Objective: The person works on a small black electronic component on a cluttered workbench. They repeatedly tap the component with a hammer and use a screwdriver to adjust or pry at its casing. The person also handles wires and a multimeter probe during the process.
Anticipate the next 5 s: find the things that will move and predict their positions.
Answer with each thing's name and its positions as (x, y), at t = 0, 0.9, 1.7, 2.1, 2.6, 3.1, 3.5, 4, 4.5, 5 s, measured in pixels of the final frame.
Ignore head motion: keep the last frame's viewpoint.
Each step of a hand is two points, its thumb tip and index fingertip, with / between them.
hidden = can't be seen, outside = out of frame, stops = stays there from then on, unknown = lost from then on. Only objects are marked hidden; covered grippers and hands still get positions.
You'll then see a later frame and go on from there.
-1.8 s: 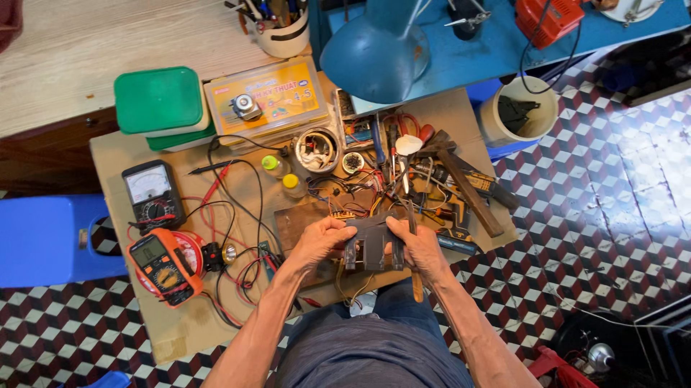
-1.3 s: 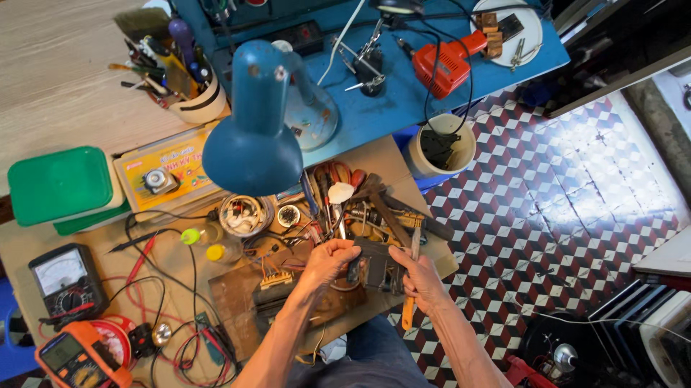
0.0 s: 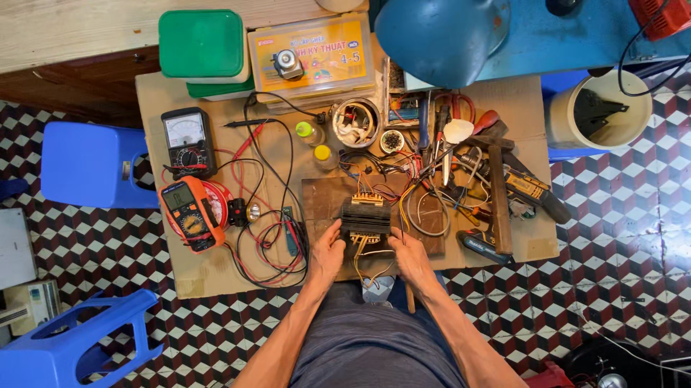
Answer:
black transformer with yellow wires: (366, 219) (358, 220) (353, 227) (354, 217) (356, 220) (361, 217) (366, 218) (364, 219) (361, 225) (360, 227)
knife with orange handle: (408, 287) (398, 284) (423, 259) (492, 248) (598, 174) (447, 230) (401, 267) (396, 266) (414, 262) (400, 248)
E-shaped metal plate: hidden hidden (359, 234) (452, 185) (604, 122) hidden hidden hidden hidden hidden
thin dark metal strip: hidden hidden hidden hidden hidden hidden hidden hidden (364, 221) (331, 206)
left hand: (338, 241)/(337, 221) (341, 246)/(334, 225) (335, 240)/(334, 231) (338, 210)/(318, 189) (341, 209)/(327, 204) (339, 217)/(333, 203) (341, 219)/(338, 201) (345, 221)/(338, 205) (339, 232)/(336, 225) (313, 222)/(306, 220)
right hand: (393, 237)/(390, 227) (383, 238)/(390, 225) (391, 248)/(387, 237) (470, 211)/(463, 222) (603, 138)/(592, 144) (430, 199)/(421, 200) (393, 221)/(389, 208) (392, 225)/(387, 211) (405, 224)/(397, 218) (379, 227)/(381, 215)

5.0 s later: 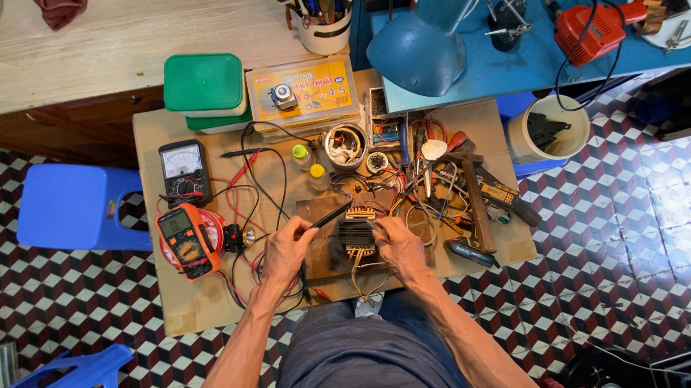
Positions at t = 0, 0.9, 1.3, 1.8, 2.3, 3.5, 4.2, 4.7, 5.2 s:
black transformer with yellow wires: (357, 233) (358, 225) (338, 258) (350, 238) (358, 233) (361, 232) (350, 230) stops
knife with orange handle: (395, 248) (599, 192) (546, 197) (409, 254) (392, 271) (405, 248) (424, 232) (440, 239) (470, 245)
thin dark metal strip: (330, 216) (594, 160) hidden hidden hidden hidden hidden hidden hidden
thin dark metal strip: hidden hidden hidden hidden hidden (313, 222) (308, 237) (375, 215) (428, 207)
E-shaped metal plate: hidden hidden hidden hidden hidden (361, 225) (370, 207) (396, 211) (435, 216)
left hand: (316, 232)/(308, 231) (400, 221)/(394, 214) (347, 245)/(341, 222) (335, 238)/(331, 222) (337, 239)/(333, 222) (285, 231)/(278, 224) (284, 237)/(279, 227) (353, 205)/(358, 194) (411, 193)/(413, 184)
right hand: (375, 231)/(375, 221) (604, 163)/(591, 170) (544, 169)/(533, 176) (399, 217)/(391, 215) (385, 223)/(378, 219) (381, 234)/(380, 219) (389, 224)/(387, 220) (414, 229)/(411, 228) (447, 227)/(436, 229)

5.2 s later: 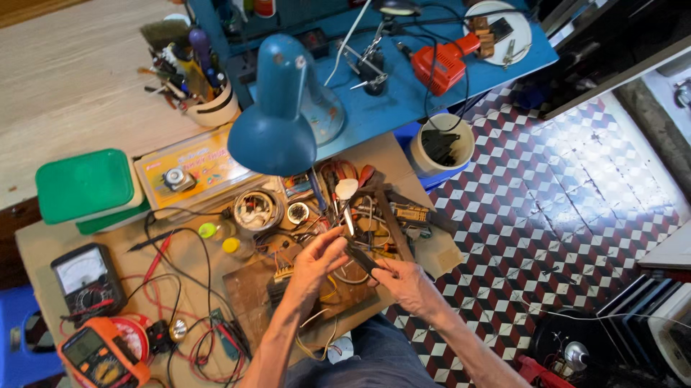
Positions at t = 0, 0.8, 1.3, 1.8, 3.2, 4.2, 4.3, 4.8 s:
black transformer with yellow wires: (284, 289) (284, 289) (284, 289) (284, 289) (318, 283) (299, 292) (293, 296) (291, 297)
knife with orange handle: (402, 282) (496, 169) (489, 182) (498, 190) (370, 301) (363, 280) (359, 275) (377, 275)
cream plastic bucket: (443, 144) (468, 141) (462, 147) (482, 152) (463, 134) stops
E-shaped metal plate: hidden hidden hidden hidden hidden (305, 278) (302, 282) (326, 267)
left hand: (338, 244)/(341, 232) (386, 225)/(366, 230) (379, 241)/(357, 242) (391, 237)/(370, 238) (301, 300)/(289, 278) (283, 293)/(275, 293) (278, 294)/(270, 292) (287, 279)/(278, 266)
right hand: (376, 271)/(369, 273) (490, 156)/(493, 165) (486, 163)/(482, 172) (494, 173)/(493, 179) (342, 283)/(334, 268) (341, 272)/(334, 267) (339, 268)/(331, 265) (346, 267)/(347, 262)

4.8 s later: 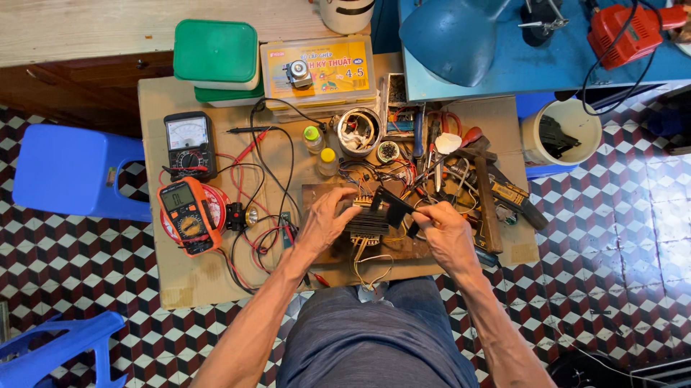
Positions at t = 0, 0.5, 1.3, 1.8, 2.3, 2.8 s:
black transformer with yellow wires: (366, 221) (385, 209) (429, 191) (425, 194) (469, 214) (469, 214)
knife with orange handle: (445, 235) (509, 220) (518, 201) (514, 273) (603, 201) (604, 210)
cream plastic bucket: (564, 133) (564, 133) (564, 133) (564, 133) (564, 133) (585, 167)
E-shaped metal plate: (396, 210) (472, 192) hidden hidden hidden hidden
left hand: (356, 208)/(350, 193) (366, 211)/(344, 192) (402, 214)/(357, 189) (399, 212)/(353, 188) (391, 248)/(347, 234) (439, 282)/(405, 275)
right hand: (418, 217)/(418, 213) (495, 206)/(491, 215) (513, 187)/(501, 187) (509, 250)/(493, 264) (599, 181)/(585, 189) (579, 198)/(579, 196)

